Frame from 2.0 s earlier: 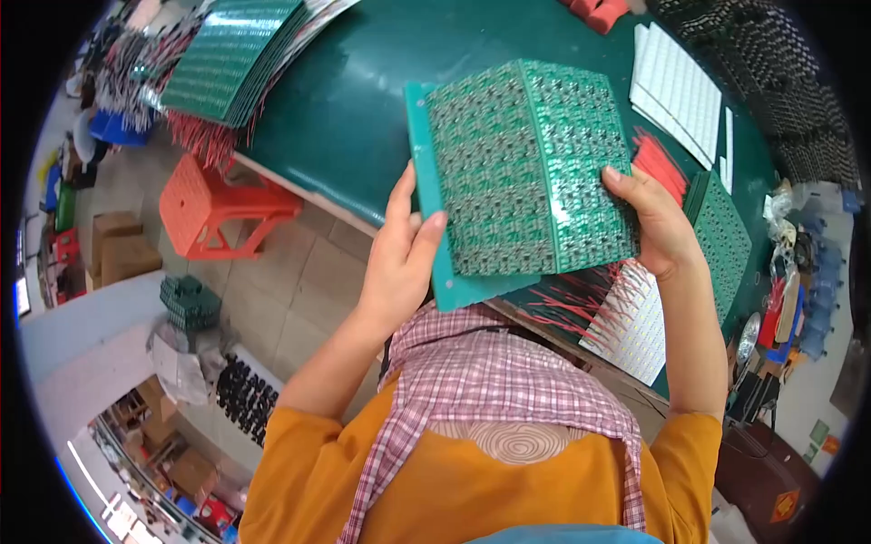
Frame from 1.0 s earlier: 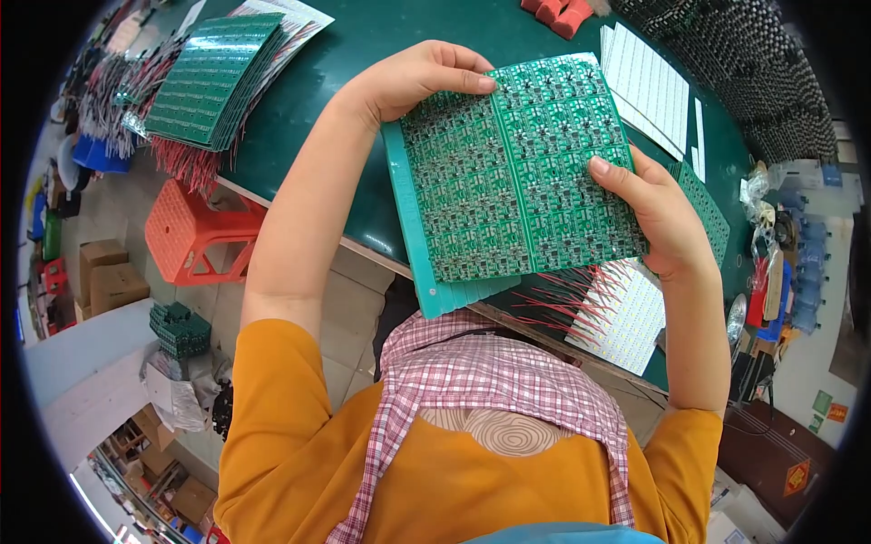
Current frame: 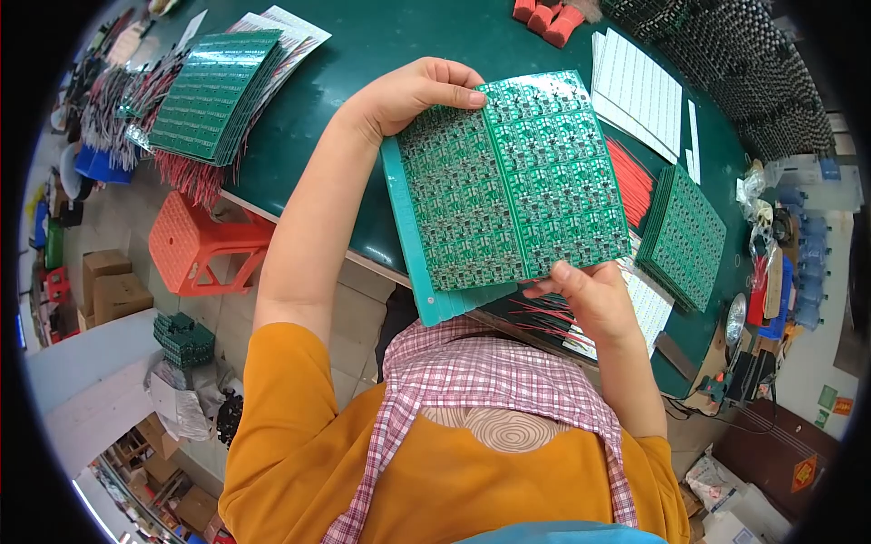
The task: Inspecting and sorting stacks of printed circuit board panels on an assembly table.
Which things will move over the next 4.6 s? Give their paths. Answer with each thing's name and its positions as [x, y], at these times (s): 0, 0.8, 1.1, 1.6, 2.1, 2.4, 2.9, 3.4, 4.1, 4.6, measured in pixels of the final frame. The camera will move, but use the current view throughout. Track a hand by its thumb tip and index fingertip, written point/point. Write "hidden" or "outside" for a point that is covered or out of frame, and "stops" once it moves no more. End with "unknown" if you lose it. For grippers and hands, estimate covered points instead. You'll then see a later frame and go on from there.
green circuit board panel: [463, 194] [461, 195] [461, 195] [458, 193] [458, 193] [457, 192] [464, 203] [469, 201] [491, 206] [458, 183]
green circuit board panel: [555, 173] [567, 160] [580, 162] [649, 173] [688, 237] stops
left hand: [485, 104]/[490, 105] [483, 102]/[490, 102] [484, 102]/[491, 104] [374, 81]/[385, 67] [342, 162]/[352, 153] [399, 182]/[396, 165] [409, 188]/[419, 173] [410, 182]/[417, 186] [375, 184]/[370, 164] [402, 228]/[412, 207]
right hand: [556, 264]/[542, 237] [569, 245]/[538, 240] [585, 239]/[550, 241] [633, 237]/[608, 225] [610, 239]/[580, 237] [478, 180]/[470, 164] [484, 193]/[466, 193] [503, 200]/[476, 185] [502, 207]/[493, 180] [460, 179]/[456, 156]

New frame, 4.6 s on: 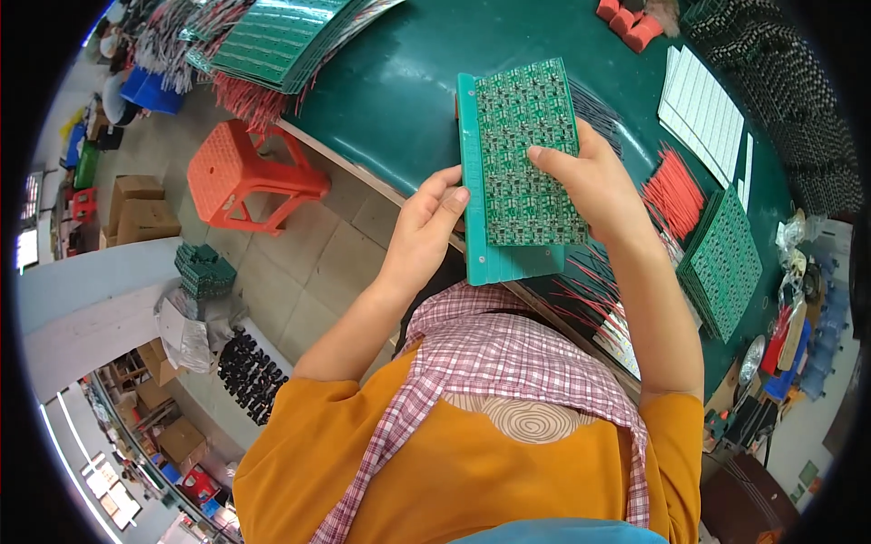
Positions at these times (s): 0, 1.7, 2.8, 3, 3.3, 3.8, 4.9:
green circuit board panel: [529, 156] [522, 182] [526, 109] [488, 111] [427, 139] [468, 202] outside
left hand: [465, 189]/[476, 171] [453, 175]/[460, 179] [470, 190]/[482, 148] [422, 167]/[430, 141] [345, 145]/[361, 127] [435, 142]/[452, 135] outside
right hand: [534, 151]/[530, 130] [561, 209]/[543, 174] [576, 122]/[529, 98] [535, 135]/[505, 107] [572, 131]/[552, 108] [540, 194]/[536, 167] [592, 23]/[590, 11]

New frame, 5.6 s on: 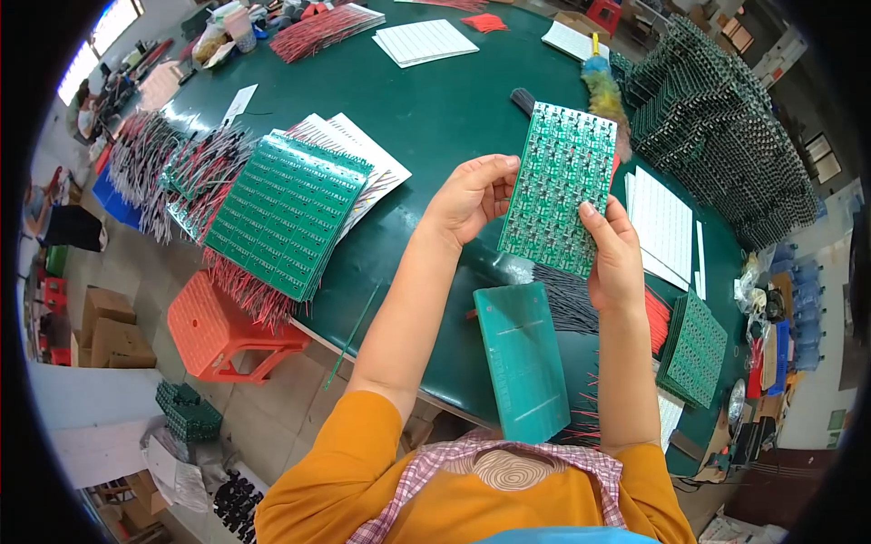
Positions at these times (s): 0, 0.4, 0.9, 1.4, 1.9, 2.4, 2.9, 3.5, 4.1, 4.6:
green circuit board panel: [559, 190] [556, 199] [563, 206] [564, 220] [565, 230] [559, 237] [557, 210] [550, 190] [532, 184] [530, 190]
left hand: [514, 163]/[519, 167] [515, 174]/[517, 176] [526, 180]/[526, 185] [532, 192]/[531, 197] [536, 203]/[534, 210] [490, 165]/[497, 172] [513, 166]/[516, 178] [490, 157]/[497, 169] [491, 161]/[500, 167] [492, 167]/[499, 171]
right hand: [586, 207]/[579, 191] [589, 217]/[580, 204] [592, 220]/[581, 208] [593, 224]/[577, 214] [586, 232]/[576, 220] [580, 234]/[567, 231] [588, 210]/[572, 202] [582, 186]/[563, 178] [562, 175]/[544, 174] [546, 188]/[537, 175]

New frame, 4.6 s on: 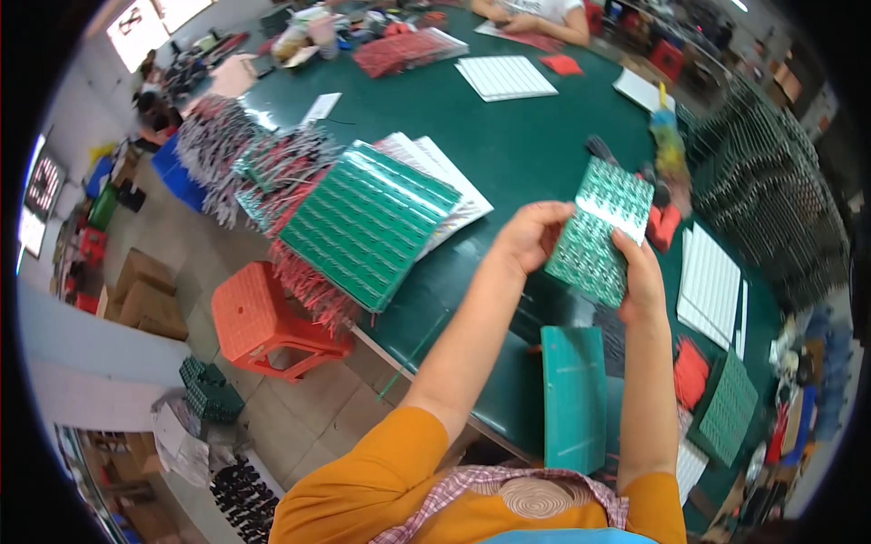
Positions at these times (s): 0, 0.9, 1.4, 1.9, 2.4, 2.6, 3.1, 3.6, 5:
green circuit board panel: [600, 231] [603, 248] [634, 338] [626, 343] [556, 332] [549, 339] [608, 360] [627, 372] [587, 367]
green circuit board panel: [728, 407] [728, 407] [728, 407] [728, 407] [723, 403] [725, 407] [705, 374] [697, 378] [679, 284]
left hand: [567, 205]/[573, 209] [573, 216]/[575, 220] [525, 180]/[532, 186] [575, 344]/[573, 327] [515, 336]/[520, 320] [511, 346]/[514, 330] [570, 368]/[573, 351] [593, 381]/[594, 366] [608, 309]/[605, 297]
right hand: [615, 230]/[607, 217] [617, 247]/[611, 233] [656, 335]/[651, 310] [649, 366]/[642, 331] [685, 424]/[714, 404] [699, 431]/[714, 409] [694, 436]/[697, 428] [684, 436]/[687, 432] [702, 343]/[705, 329]

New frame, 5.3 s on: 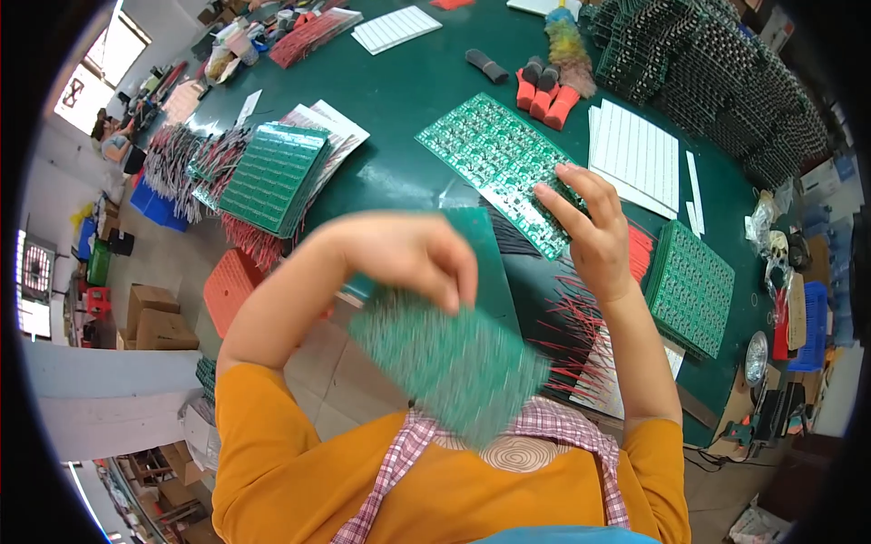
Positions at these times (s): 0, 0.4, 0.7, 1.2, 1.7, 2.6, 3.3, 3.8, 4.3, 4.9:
green circuit board panel: [449, 364] [447, 387] [472, 395] [473, 386] [453, 266] [414, 236] [436, 236] [459, 204] [434, 218] [439, 221]
green circuit board panel: [504, 170] [477, 184] [419, 272] [456, 267] [503, 193] [502, 209] [717, 289] [717, 281] stops
left hand: [452, 301]/[463, 295] [437, 345]/[459, 336] [434, 350]/[453, 335] [414, 323]/[400, 286] [415, 249]/[383, 206] [388, 233]/[349, 192] [414, 251]/[403, 215] [438, 212]/[424, 190] [412, 207]/[403, 189] [418, 207]/[413, 195]
right hand: [560, 212]/[539, 189] [533, 264]/[519, 235] [483, 329]/[458, 309] [512, 358]/[484, 303] [570, 279]/[557, 228] [548, 269]/[530, 249] [709, 334]/[719, 300] [503, 179]/[504, 192] [465, 194]/[475, 199] [471, 199]/[478, 205]

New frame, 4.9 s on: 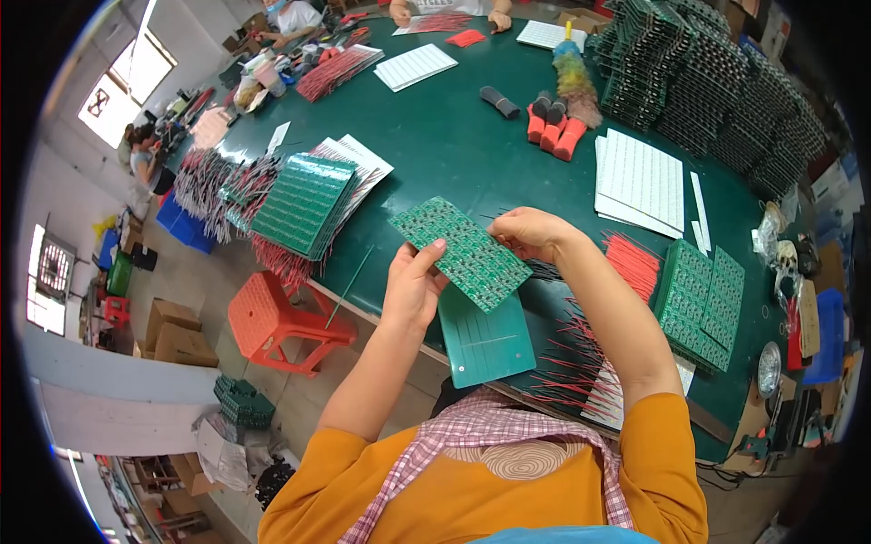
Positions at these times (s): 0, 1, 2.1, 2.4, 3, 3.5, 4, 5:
green circuit board panel: [460, 253] [513, 268] [532, 268] [542, 270] [538, 278] [515, 285] [520, 299] [483, 282]
left hand: [441, 239]/[437, 229] [503, 317]/[508, 297] [249, 77]/[247, 72] [370, 165]/[375, 144] [396, 262]/[404, 253] [445, 263]/[462, 263] [440, 293]/[446, 300] [449, 289]/[447, 267]
right hand: [489, 234]/[495, 239] [536, 275]/[515, 273] [560, 268]/[541, 256] [562, 266]/[545, 255] [554, 278]/[542, 263] [533, 287]/[521, 275] [525, 299]/[525, 282] [481, 272]/[489, 257]

